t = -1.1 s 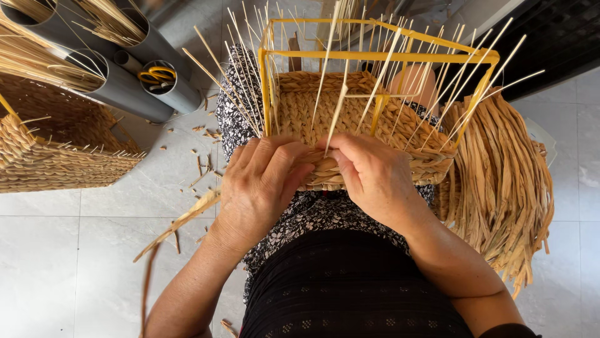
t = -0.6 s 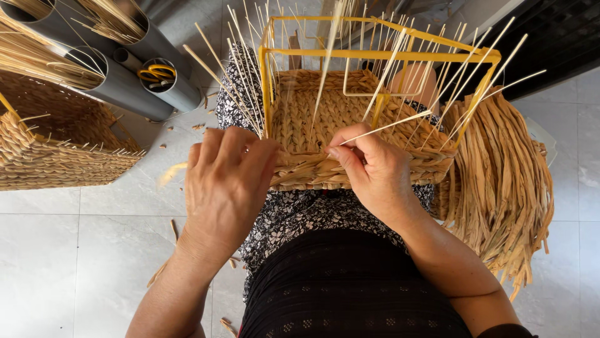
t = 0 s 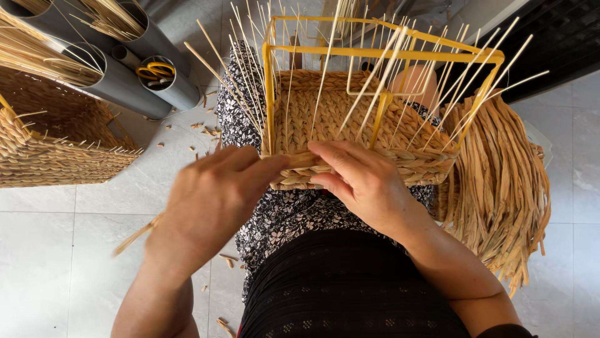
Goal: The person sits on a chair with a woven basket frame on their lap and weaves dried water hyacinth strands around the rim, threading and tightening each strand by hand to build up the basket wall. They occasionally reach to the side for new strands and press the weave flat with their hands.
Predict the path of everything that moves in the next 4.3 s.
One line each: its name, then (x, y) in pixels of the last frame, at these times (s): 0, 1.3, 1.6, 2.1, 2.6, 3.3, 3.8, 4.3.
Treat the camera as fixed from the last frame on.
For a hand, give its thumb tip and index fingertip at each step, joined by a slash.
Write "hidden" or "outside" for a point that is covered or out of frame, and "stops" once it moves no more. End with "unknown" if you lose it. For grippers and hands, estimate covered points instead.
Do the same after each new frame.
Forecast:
brown water hyacinth strand: hidden (179, 76) (194, 149) (172, 184) (185, 172) (166, 192) (165, 221) (155, 237)
pale water hyacinth strand: (150, 225) hidden hidden hidden hidden (172, 163) (174, 196) (239, 156)
left hand: (261, 174)/(283, 157) (314, 175)/(314, 156) (275, 164)/(253, 136) (271, 194)/(252, 168) (261, 189)/(260, 179) (282, 174)/(277, 159) (248, 121)/(277, 136) (265, 159)/(223, 108)
right hand: (315, 182)/(315, 153) (319, 144)/(321, 137) (311, 151)/(308, 146) (311, 149)/(321, 140) (303, 181)/(297, 153) (295, 152)/(298, 143) (304, 147)/(305, 141) (293, 154)/(286, 146)

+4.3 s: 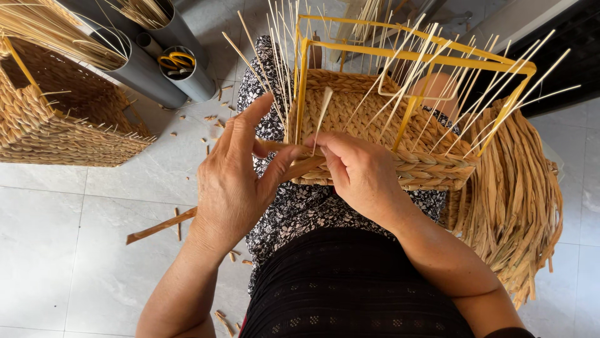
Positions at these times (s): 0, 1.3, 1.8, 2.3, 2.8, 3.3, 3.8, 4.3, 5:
brown water hyacinth strand: (183, 218) (221, 72) (330, 52) (210, 118) (216, 113) stops
pale water hyacinth strand: (270, 146) (267, 163) (270, 180) (270, 183) (267, 179) (263, 181) (255, 183) (269, 172) (274, 169)
left hand: (296, 151)/(262, 99) (285, 181)/(272, 175) (284, 117)/(300, 104) (271, 143)/(275, 133) (165, 163)/(174, 148) (339, 185)/(342, 161) (332, 180)/(334, 150) (339, 186)/(348, 150) (350, 187)/(359, 147)
right hand: (319, 149)/(314, 141) (299, 148)/(308, 142) (299, 142)/(303, 131) (398, 135)/(393, 124) (376, 148)/(379, 140) (404, 123)/(403, 122) (322, 131)/(330, 133) (358, 142)/(360, 139) (361, 141)/(369, 146)

